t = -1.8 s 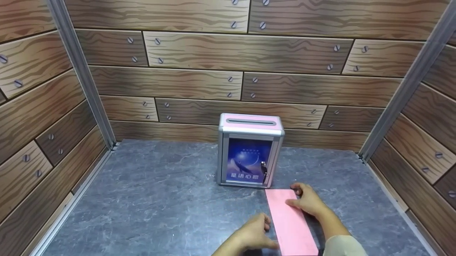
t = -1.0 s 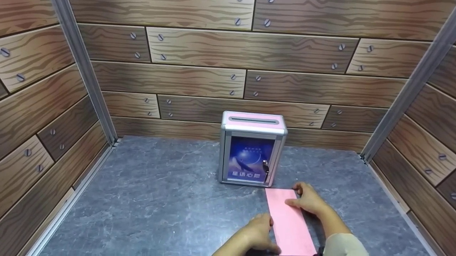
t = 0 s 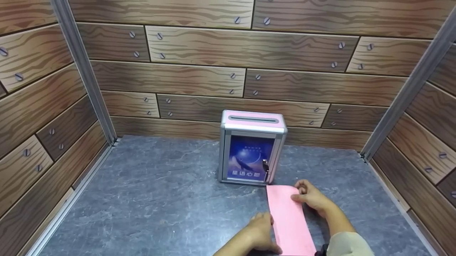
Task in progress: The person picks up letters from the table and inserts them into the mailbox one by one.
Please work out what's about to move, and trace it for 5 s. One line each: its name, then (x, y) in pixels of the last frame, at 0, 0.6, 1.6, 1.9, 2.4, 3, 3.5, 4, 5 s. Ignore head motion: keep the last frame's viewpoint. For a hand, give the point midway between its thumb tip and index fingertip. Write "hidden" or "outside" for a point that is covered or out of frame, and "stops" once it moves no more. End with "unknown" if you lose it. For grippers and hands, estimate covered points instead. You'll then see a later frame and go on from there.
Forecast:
pink envelope: (289, 219) (292, 217) (292, 217) (292, 217) (285, 218) (270, 219) (260, 213) (255, 206) (250, 187)
left hand: (282, 237) (283, 236) (284, 236) (283, 235) (274, 209) (259, 189) (252, 185) (247, 181) (241, 162)
right hand: (297, 193) (300, 193) (299, 189) (300, 190) (295, 190) (282, 189) (277, 185) (273, 180) (273, 161)

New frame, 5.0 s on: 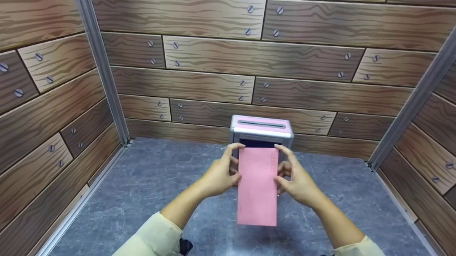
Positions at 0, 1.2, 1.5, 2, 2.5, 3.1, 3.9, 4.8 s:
pink envelope: (257, 186) (269, 145) (270, 138) (274, 113) (273, 100) (269, 104) (266, 117) (265, 118)
left hand: (248, 164) (261, 130) (261, 118) (264, 95) (261, 87) (258, 92) (258, 111) (257, 118)
right hand: (279, 164) (295, 133) (297, 121) (303, 98) (301, 90) (295, 93) (289, 113) (285, 120)

